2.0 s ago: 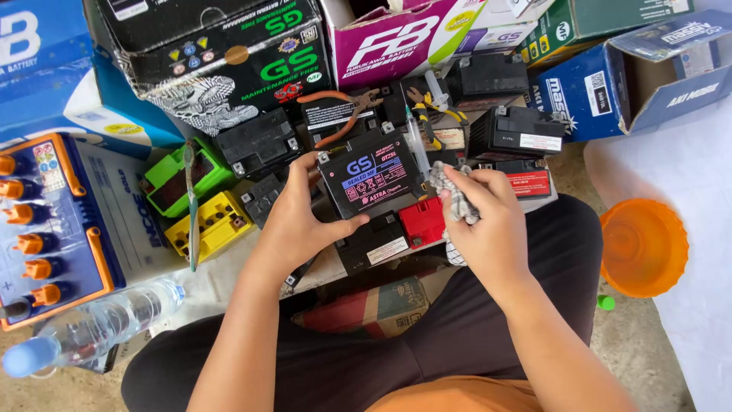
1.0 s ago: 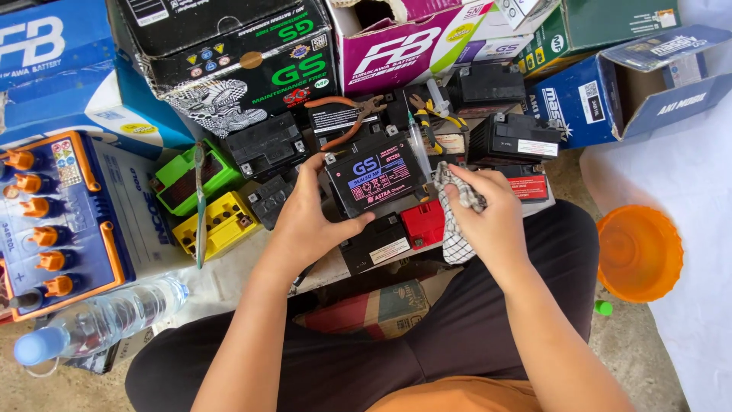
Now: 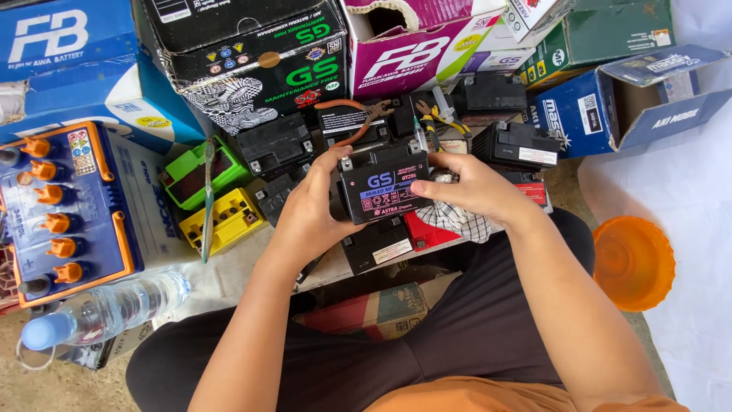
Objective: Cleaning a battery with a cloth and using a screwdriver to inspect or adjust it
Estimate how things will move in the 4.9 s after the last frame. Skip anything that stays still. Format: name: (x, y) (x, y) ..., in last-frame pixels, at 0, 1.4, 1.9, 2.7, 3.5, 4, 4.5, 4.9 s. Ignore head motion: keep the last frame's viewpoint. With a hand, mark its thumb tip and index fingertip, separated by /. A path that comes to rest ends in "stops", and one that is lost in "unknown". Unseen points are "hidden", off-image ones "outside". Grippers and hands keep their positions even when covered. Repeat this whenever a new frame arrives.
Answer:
white checkered cloth: (455, 214) (449, 203) (446, 212) (506, 192) (351, 177) (381, 162) (368, 162) (356, 163)
left hand: (368, 217)/(343, 152) (379, 209)/(356, 164) (379, 204)/(352, 164) (381, 202)/(358, 166) (342, 176)/(337, 150) (343, 174)/(340, 136) (341, 175)/(331, 136) (341, 173)/(332, 140)
right hand: (411, 192)/(414, 162) (412, 210)/(416, 148) (437, 211)/(437, 159) (532, 157)/(532, 140) (347, 191)/(329, 143) (382, 178)/(369, 137) (374, 176)/(357, 146) (363, 167)/(346, 140)

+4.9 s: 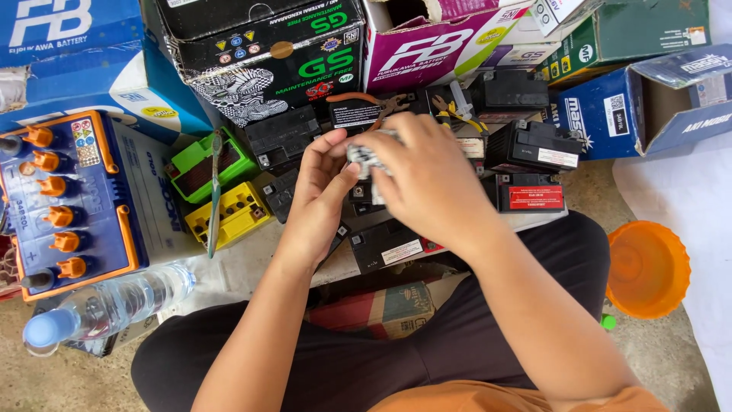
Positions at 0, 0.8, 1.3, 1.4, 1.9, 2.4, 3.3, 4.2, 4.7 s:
small black GS battery with red warning label: (387, 179) (388, 178) (392, 175) (391, 176) (392, 173) (396, 170) (397, 172) (398, 163) (394, 171)
white checkered cloth: (371, 160) (365, 151) (409, 160) (383, 158) (412, 156) (487, 144) (454, 209) (419, 237) (411, 257)
left hand: (354, 170)/(346, 135) (353, 173)/(346, 134) (357, 173)/(350, 128) (358, 173)/(349, 127) (355, 172)/(347, 127) (361, 168)/(352, 139) (408, 204)/(364, 157) (384, 205)/(370, 132) (413, 226)/(383, 134)
right hand: (378, 165)/(361, 136) (370, 163)/(351, 139) (411, 172)/(392, 150) (392, 167)/(371, 138) (411, 164)/(394, 138) (506, 114)/(493, 87) (453, 202)/(439, 148) (418, 234)/(435, 190) (410, 256)/(415, 208)

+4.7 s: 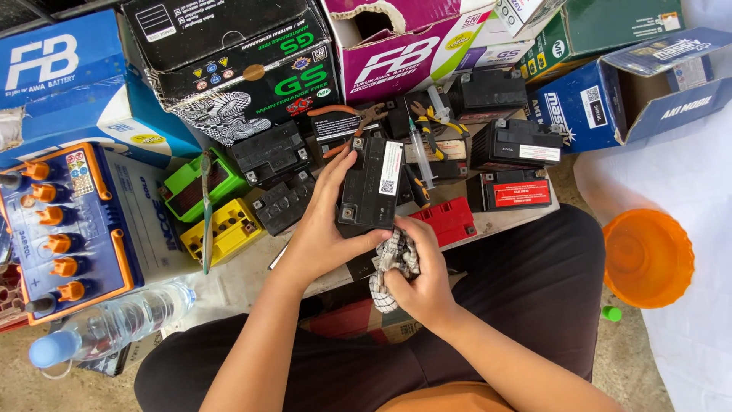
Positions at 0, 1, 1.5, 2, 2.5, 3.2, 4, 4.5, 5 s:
small black GS battery with red warning label: (371, 184) (368, 181) (369, 187) (364, 184) (359, 183) (354, 191) (359, 182) (354, 186) (358, 190)
white checkered cloth: (393, 268) (419, 208) (427, 221) (421, 221) (413, 222) (347, 176) (323, 209) (336, 173) (376, 148)
left hand: (391, 238)/(355, 149) (383, 217)/(366, 176) (368, 217)/(347, 177) (350, 196)/(338, 159) (334, 191)/(336, 174) (361, 244)/(290, 148) (353, 239)/(286, 148) (354, 242)/(287, 148) (357, 244)/(290, 146)
right hand: (393, 266)/(394, 219) (412, 210)/(401, 152) (426, 221)/(410, 163) (425, 222)/(405, 162) (418, 222)/(398, 166) (351, 186)/(339, 153) (328, 222)/(307, 194) (347, 181)/(333, 149) (381, 165)/(373, 128)

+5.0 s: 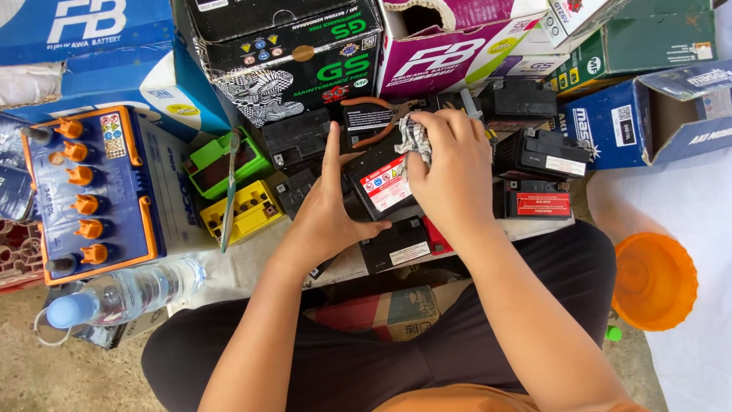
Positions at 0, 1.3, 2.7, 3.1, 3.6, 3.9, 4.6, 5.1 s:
white checkered cloth: (414, 138) (362, 184) (392, 156) (367, 181) (368, 174) (364, 203) (375, 215) (365, 198)
left hand: (383, 232)/(329, 127) (384, 233)/(358, 152) (380, 232)/(362, 158) (380, 232)/(362, 156) (376, 227)/(326, 127) (378, 231)/(325, 127) (381, 231)/(331, 128) (376, 234)/(335, 132)
right hand: (416, 156)/(414, 118) (372, 188)/(352, 161) (397, 171)/(389, 136) (380, 187)/(362, 160) (376, 179)/(360, 150) (373, 212)/(349, 188) (379, 224)/(358, 201) (367, 206)/(350, 182)

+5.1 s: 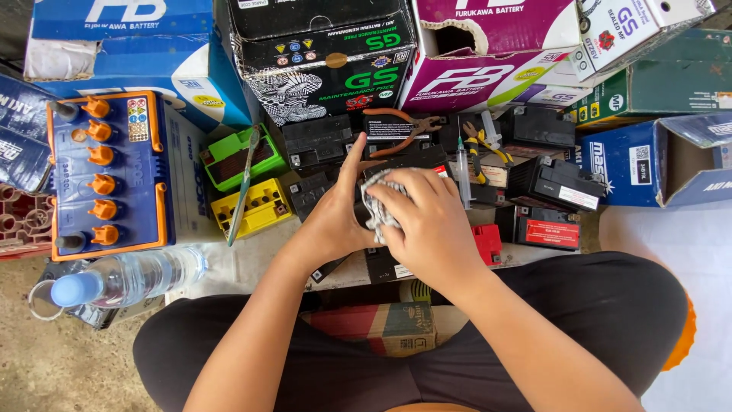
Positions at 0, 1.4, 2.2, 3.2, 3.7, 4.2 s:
white checkered cloth: (383, 205) (382, 203) (375, 181) (379, 208) (392, 166) (432, 192)
left hand: (388, 241)/(360, 136) (391, 241)/(385, 160) stops
right hand: (383, 213)/(370, 188) (388, 220)/(376, 188) (379, 191)/(373, 164) (386, 224)/(369, 194) (399, 179)/(394, 147) (435, 203)/(428, 171)

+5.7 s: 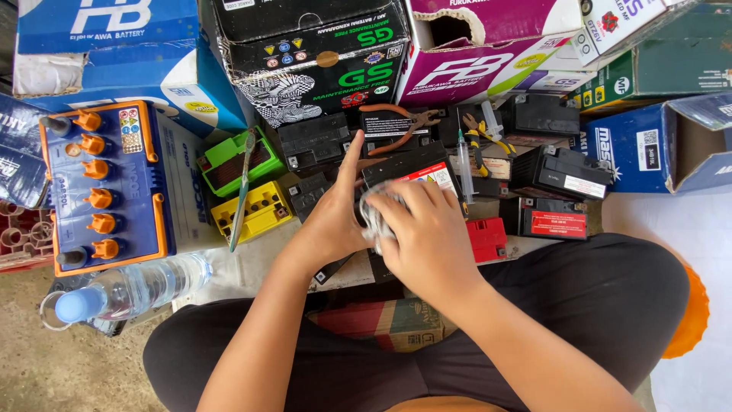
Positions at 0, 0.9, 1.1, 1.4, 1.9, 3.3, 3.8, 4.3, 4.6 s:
white checkered cloth: (379, 214) (436, 173) (436, 162) (457, 214) (451, 178) (382, 233) (381, 233) (431, 221) (387, 233)
left hand: (387, 242)/(354, 133) (389, 238)/(377, 158) stops
right hand: (388, 223)/(366, 195) (439, 184)/(431, 154) (440, 172)/(432, 140) (461, 216)/(447, 185) (452, 171)/(442, 141) (388, 240)/(370, 217) (387, 237)/(369, 215) (436, 223)/(427, 197) (391, 237)/(372, 214)

